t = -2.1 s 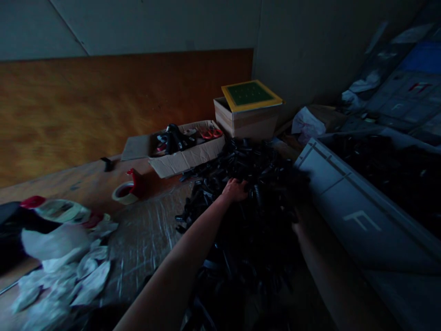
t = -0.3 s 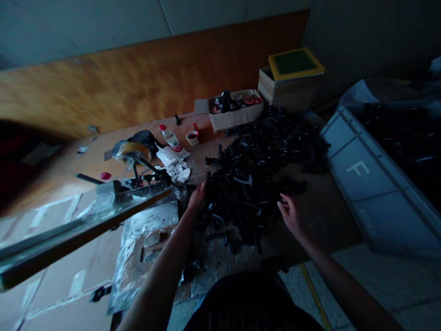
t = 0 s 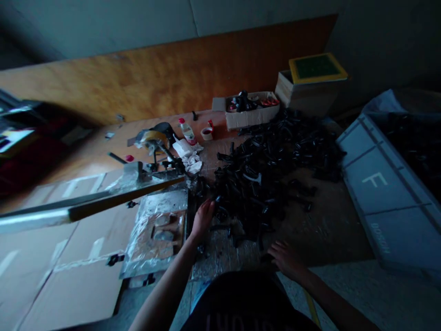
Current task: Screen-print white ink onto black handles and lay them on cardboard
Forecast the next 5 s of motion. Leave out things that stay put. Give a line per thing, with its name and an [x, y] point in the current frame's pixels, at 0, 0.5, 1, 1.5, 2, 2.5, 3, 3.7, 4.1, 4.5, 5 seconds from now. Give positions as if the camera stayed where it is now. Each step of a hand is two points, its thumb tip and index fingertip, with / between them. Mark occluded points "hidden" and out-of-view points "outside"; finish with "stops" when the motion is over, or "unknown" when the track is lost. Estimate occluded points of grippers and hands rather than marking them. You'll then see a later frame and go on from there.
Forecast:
screen printing frame: [110, 200] [110, 200] [110, 200] [110, 200] [110, 200] [158, 233] [158, 230] [109, 249] outside stops
small ink squeegee: hidden hidden hidden hidden hidden [144, 204] [140, 225] [130, 204] hidden hidden hidden
black plastic handle: [271, 259] [222, 214] [141, 235] [123, 238] [132, 238] hidden hidden hidden [148, 232] [105, 247] hidden
left hand: [213, 203]/[215, 200] [143, 229]/[152, 224] [90, 242]/[107, 238] [84, 237]/[104, 232] [18, 219]/[49, 210] [90, 249]/[110, 232] [120, 243]/[131, 233] [88, 244]/[108, 231] [50, 222]/[85, 214] [117, 246]/[127, 254] unknown
right hand: [276, 262]/[269, 257] [221, 217]/[231, 200] [155, 225]/[164, 229] [142, 227]/[154, 230] [141, 244]/[142, 227] [165, 203]/[170, 193] [150, 235]/[148, 239] [140, 201]/[139, 188] [163, 228]/[169, 226] [174, 229]/[173, 229] [180, 221]/[177, 217]

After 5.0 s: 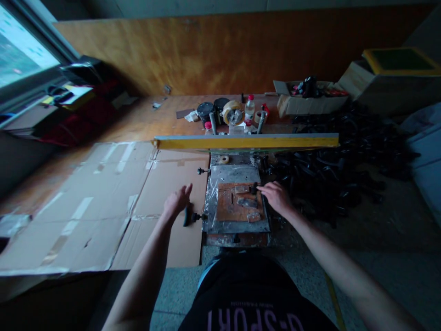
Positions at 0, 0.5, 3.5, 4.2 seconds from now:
screen printing frame: [246, 143] [237, 197] [239, 196] [235, 197]
small ink squeegee: hidden [237, 163] [237, 163] [233, 188]
black plastic handle: [256, 189] hidden hidden [171, 213]

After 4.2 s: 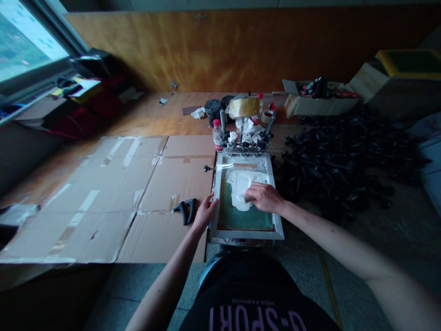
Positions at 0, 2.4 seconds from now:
small ink squeegee: [243, 187] [247, 163]
left hand: [217, 200]/[215, 196] [204, 186]/[212, 183]

